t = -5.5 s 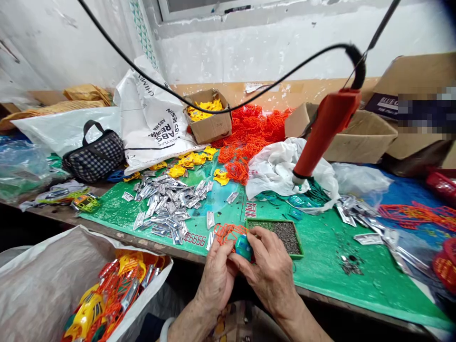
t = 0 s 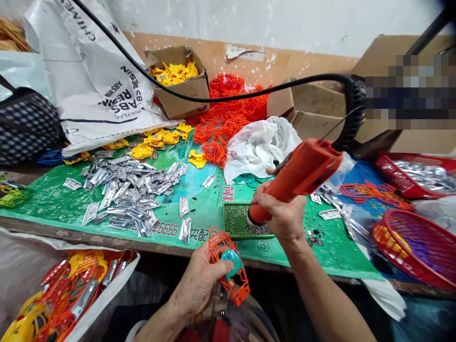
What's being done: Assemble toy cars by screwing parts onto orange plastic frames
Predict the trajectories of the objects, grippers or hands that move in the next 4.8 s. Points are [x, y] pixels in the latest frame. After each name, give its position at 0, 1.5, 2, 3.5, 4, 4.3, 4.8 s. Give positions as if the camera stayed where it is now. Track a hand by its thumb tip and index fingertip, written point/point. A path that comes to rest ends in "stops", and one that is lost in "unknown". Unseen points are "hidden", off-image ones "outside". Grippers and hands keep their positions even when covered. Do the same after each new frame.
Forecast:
red hanging electric screwdriver: [296, 179] [333, 211] [332, 209] [306, 186] [304, 187] [304, 186] [358, 210]
left hand: [235, 265]/[233, 248] [236, 265]/[234, 248] [236, 266]/[232, 250] [238, 266]/[237, 262] [235, 261]/[235, 256] [233, 259]/[232, 255] [232, 256]/[231, 251]
right hand: [255, 192]/[264, 177] [266, 232]/[285, 188] [256, 236]/[272, 190] [259, 201]/[267, 188] [257, 203]/[264, 205] [258, 201]/[266, 201] [282, 232]/[302, 193]

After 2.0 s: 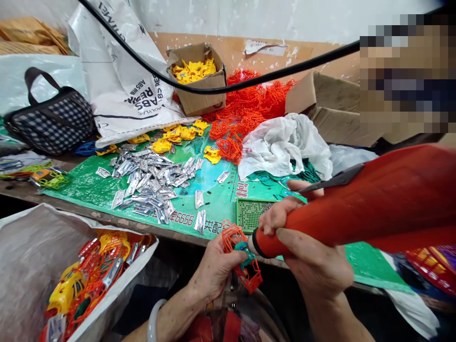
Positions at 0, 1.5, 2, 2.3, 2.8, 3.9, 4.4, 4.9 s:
red hanging electric screwdriver: [363, 204] [331, 184] [328, 184] [329, 183] [398, 207] [394, 224] [413, 203] [340, 185]
left hand: [250, 258]/[245, 243] [251, 258]/[250, 254] [249, 253]/[248, 249] [247, 251]/[246, 247] [247, 248]/[245, 244] stops
right hand: [276, 227]/[294, 184] [277, 196]/[286, 184] [274, 198]/[282, 201] [276, 196]/[285, 196] [305, 225]/[329, 187] [291, 241]/[311, 202] [303, 217]/[326, 192] [280, 199]/[293, 191]

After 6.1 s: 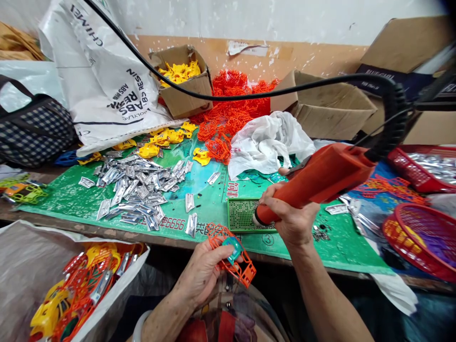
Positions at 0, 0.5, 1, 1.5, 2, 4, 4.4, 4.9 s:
orange plastic car frame: [234, 257] [234, 257] [233, 255] [234, 257] [232, 257] [210, 276] [176, 276] [178, 269]
teal plastic car window piece: [232, 250] [232, 249] [232, 248] [233, 247] [232, 249] [211, 267] [177, 269] [177, 260]
red hanging electric screwdriver: [316, 181] [318, 181] [314, 181] [320, 178] [343, 205] [319, 123] stops
left hand: [237, 246]/[237, 246] [236, 245]/[235, 245] [236, 245]/[235, 243] [236, 244]/[234, 243] [235, 245]/[239, 242] [213, 267]/[214, 248] [177, 264]/[180, 246] [175, 254]/[180, 240]
right hand: [265, 197]/[276, 186] [267, 198]/[276, 194] [264, 198]/[272, 195] [268, 195]/[279, 187] [274, 238]/[287, 185] [247, 197]/[274, 171] [186, 227]/[193, 221] [203, 227]/[199, 220]

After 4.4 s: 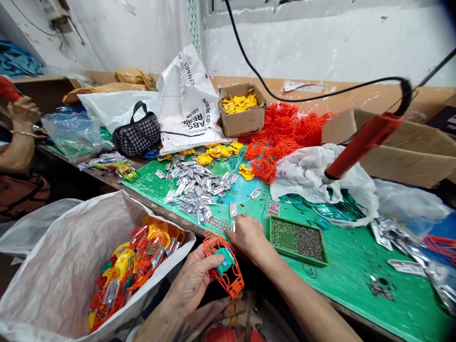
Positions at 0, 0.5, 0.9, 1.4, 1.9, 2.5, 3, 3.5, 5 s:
orange plastic car frame: [224, 265] [226, 260] [226, 245] [242, 261] [266, 230] [281, 241] [284, 245] [278, 245] [282, 254]
teal plastic car window piece: [224, 259] [226, 252] [230, 238] hidden hidden hidden hidden hidden hidden
small silver plastic car part: [234, 225] [239, 230] [241, 231] [253, 250] [269, 246] [286, 261] [290, 268] [286, 268] [279, 273]
left hand: [227, 254]/[227, 241] [226, 246]/[228, 236] [229, 238]/[231, 224] [257, 234]/[254, 233] [268, 245]/[276, 242] [272, 267]/[296, 265] [272, 269]/[298, 271] [271, 268]/[294, 274] [264, 265]/[277, 271]
right hand: [229, 228]/[234, 225] [243, 233]/[239, 226] [246, 236]/[239, 230] [254, 245]/[254, 248] [275, 248]/[270, 246] [289, 273]/[293, 263] [294, 275]/[297, 267] [284, 275]/[286, 261] [280, 278]/[276, 278]

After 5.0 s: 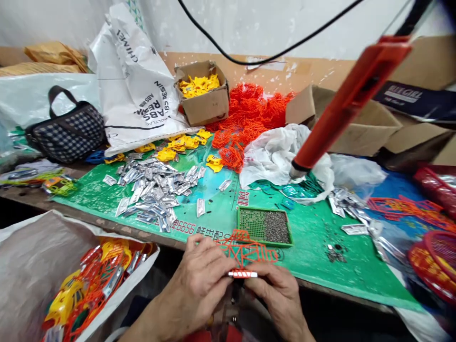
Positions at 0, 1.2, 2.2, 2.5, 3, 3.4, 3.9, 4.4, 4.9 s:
orange plastic car frame: [246, 252] [221, 262] [223, 264] [221, 255] [225, 249] stops
red hanging electric screwdriver: [348, 105] [348, 105] [348, 105] [348, 105] [348, 105] [349, 115] [304, 131] [316, 176] [313, 180]
small silver plastic car part: [243, 274] [223, 244] [223, 245] [222, 237] [228, 230] [231, 235] stops
left hand: [227, 269]/[239, 273] [230, 251]/[235, 249] [229, 252]/[230, 245] [229, 243]/[230, 235] [237, 234]/[239, 230] [239, 242]/[243, 241] [233, 243]/[240, 242] [235, 245]/[243, 240] [236, 244]/[244, 237]
right hand: [245, 279]/[241, 279] [259, 207]/[254, 224] [260, 211]/[262, 232] [262, 205]/[258, 222] [290, 199]/[288, 214] [310, 155]/[326, 129] [263, 166]/[270, 149] [269, 198]/[276, 195] [268, 201]/[274, 199]

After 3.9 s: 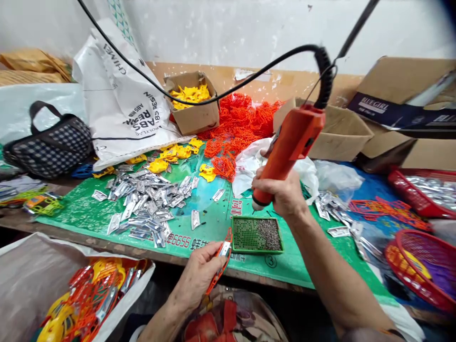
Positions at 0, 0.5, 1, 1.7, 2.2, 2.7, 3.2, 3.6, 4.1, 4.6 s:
orange plastic car frame: [220, 262] [223, 263] [223, 263] [222, 263] [222, 271] [222, 271] [223, 273] [221, 264] stops
red hanging electric screwdriver: [288, 154] [300, 193] [298, 195] [304, 194] [319, 195] [309, 199] [309, 202] [333, 196] [307, 198] [303, 201]
left hand: [229, 256]/[236, 253] [231, 257]/[238, 251] [232, 256]/[239, 248] [230, 254]/[234, 242] [236, 260]/[239, 246] [236, 261]/[240, 248] [237, 263]/[240, 248] [234, 253]/[236, 241] [227, 250]/[226, 241] [229, 251]/[227, 242]
right hand: [254, 182]/[259, 165] [261, 211]/[267, 207] [261, 213]/[266, 211] [263, 212]/[268, 208] [259, 223]/[276, 186] [246, 227]/[259, 191] [242, 234]/[251, 214] [261, 221]/[271, 205] [264, 217]/[270, 215] [262, 218]/[268, 215]

